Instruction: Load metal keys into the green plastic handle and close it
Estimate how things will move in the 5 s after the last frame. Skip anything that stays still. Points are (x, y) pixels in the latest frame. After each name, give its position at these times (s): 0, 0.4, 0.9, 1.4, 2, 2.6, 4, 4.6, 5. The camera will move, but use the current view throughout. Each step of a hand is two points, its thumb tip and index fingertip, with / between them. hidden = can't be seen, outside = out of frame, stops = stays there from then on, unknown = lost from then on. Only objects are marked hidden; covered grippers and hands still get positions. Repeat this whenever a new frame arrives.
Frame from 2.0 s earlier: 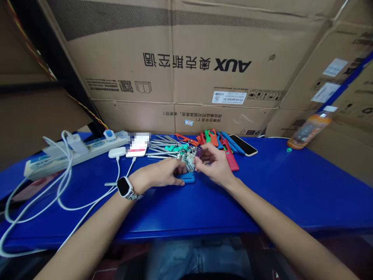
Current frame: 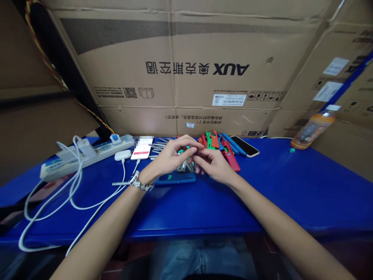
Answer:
left hand: (198, 149)/(204, 150) (202, 151)/(194, 148) (202, 150)/(195, 148) (202, 151)/(195, 148) (199, 148)/(203, 148) (200, 148)/(199, 150) (199, 148)/(193, 145) (200, 148)/(205, 144) (199, 148)/(203, 146)
right hand: (192, 158)/(190, 164) (190, 156)/(194, 159) (189, 156)/(195, 158) (189, 157)/(196, 159) (192, 157)/(190, 161) stops

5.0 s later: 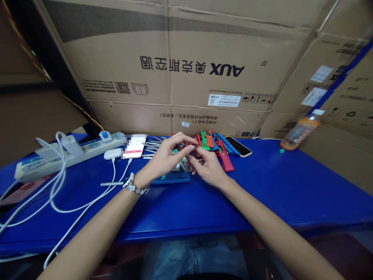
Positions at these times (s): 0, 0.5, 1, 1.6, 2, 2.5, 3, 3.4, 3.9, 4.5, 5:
blue long-nozzle utility lighter: (170, 178) (170, 178) (170, 178) (170, 178) (170, 178) (173, 178) (176, 178) (178, 161) (205, 180) (198, 184) (203, 162)
small red-handled screwdriver: hidden hidden hidden (201, 179) (198, 183) stops
left hand: (195, 147)/(199, 145) (197, 149)/(187, 147) (196, 147)/(186, 148) (187, 175)/(188, 176) (187, 175)/(192, 173) (185, 177)/(189, 170) (187, 173)/(189, 166) (187, 147)/(184, 146) (191, 149)/(187, 157) (188, 148)/(184, 156) (182, 163)/(181, 165)
right hand: (187, 157)/(186, 159) (184, 157)/(191, 156) (183, 161)/(185, 158) (194, 168)/(202, 174) (195, 171)/(197, 170) (188, 181)/(190, 174) (187, 182)/(190, 174) (193, 156)/(194, 151) (195, 145)/(193, 153) (192, 148)/(190, 153) (209, 136)/(207, 145)

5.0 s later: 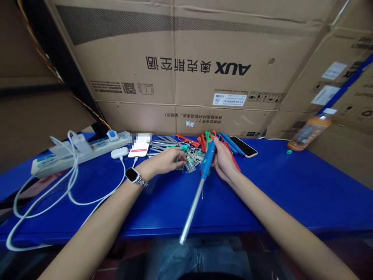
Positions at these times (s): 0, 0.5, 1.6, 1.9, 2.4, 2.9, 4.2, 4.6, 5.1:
blue long-nozzle utility lighter: (207, 162) (187, 154) (185, 139) (183, 140) (182, 141) (183, 138) hidden hidden hidden
blue plastic handle shell: hidden hidden hidden hidden hidden hidden (171, 157) (184, 140) (187, 141)
blue plastic handle shell: hidden hidden hidden hidden hidden hidden (189, 136) (189, 134) (195, 130)
left hand: (186, 163)/(185, 164) (189, 143)/(189, 142) (186, 143)/(186, 141) (186, 137)/(186, 138) (185, 136)/(184, 142) (186, 137)/(187, 136) (172, 134)/(173, 137) (188, 143)/(189, 144) (187, 144)/(190, 145)
right hand: (214, 136)/(212, 145) (206, 149)/(212, 149) (191, 155)/(191, 161) (194, 152)/(193, 161) (195, 152)/(195, 155) (196, 153)/(195, 156) (194, 139)/(195, 144) (194, 139)/(194, 145) (200, 136)/(199, 141)

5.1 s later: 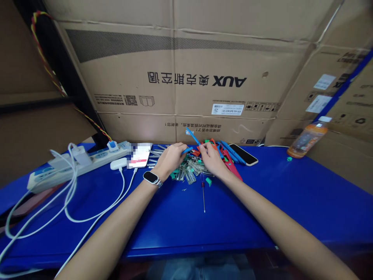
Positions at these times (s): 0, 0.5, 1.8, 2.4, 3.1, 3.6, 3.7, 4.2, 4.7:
blue plastic handle shell: (188, 150) (193, 140) (228, 151) (228, 151) hidden hidden hidden hidden hidden
blue plastic handle shell: (195, 139) (202, 151) hidden hidden hidden hidden hidden hidden hidden
orange plastic handle shell: hidden hidden (188, 148) (190, 145) (218, 148) stops
left hand: (188, 154)/(191, 155) (206, 134)/(203, 140) (198, 188)/(187, 186) (199, 190)/(189, 192) (207, 167)/(200, 174) (190, 173)/(183, 179) (187, 172)/(185, 175) (177, 165)/(176, 166) (171, 162)/(175, 160)
right hand: (200, 145)/(200, 150) (199, 160)/(203, 159) (195, 148)/(195, 149) (196, 144)/(194, 145) (222, 147)/(223, 152) (211, 175)/(207, 173) (209, 187)/(203, 183) (204, 177)/(200, 175) (192, 168)/(195, 166)

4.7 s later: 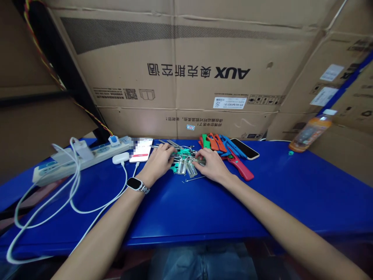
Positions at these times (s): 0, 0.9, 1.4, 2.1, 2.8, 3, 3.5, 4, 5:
green plastic handle shell: (206, 142) (206, 145) (204, 142) (199, 137) (195, 175) (195, 185) (191, 187) stops
metal nozzle tube with wiring: hidden hidden hidden hidden hidden hidden hidden (171, 152) (171, 163)
left hand: (173, 156)/(177, 154) (208, 154)/(206, 145) (197, 143)/(200, 139) (197, 150)/(192, 151) (189, 180)/(191, 172) (189, 191)/(189, 183) (174, 155)/(176, 154) (179, 152)/(179, 152) (175, 166)/(177, 166)
right hand: (194, 162)/(197, 161) (214, 153)/(209, 146) (210, 151)/(209, 143) (199, 138)/(200, 144) (195, 170)/(199, 174) (200, 164)/(202, 164) (198, 163)/(200, 161) (201, 158)/(201, 156) (194, 172)/(198, 172)

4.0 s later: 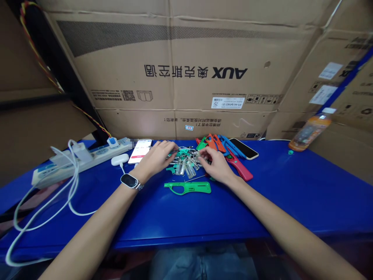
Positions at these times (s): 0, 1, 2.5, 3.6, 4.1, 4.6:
metal nozzle tube with wiring: (169, 153) (169, 164) (148, 179) (154, 174) stops
small clear lighter fuel tank: (203, 159) (203, 167) (201, 182) stops
left hand: (177, 153)/(177, 153) (173, 167)/(175, 167) (187, 188)/(183, 194) (188, 189)/(187, 191) (188, 190)/(188, 189) (189, 188)/(192, 187)
right hand: (199, 159)/(199, 157) (192, 173)/(196, 173) (193, 183)/(193, 182) (199, 183)/(196, 181) (199, 184)/(196, 184) (198, 184)/(196, 185)

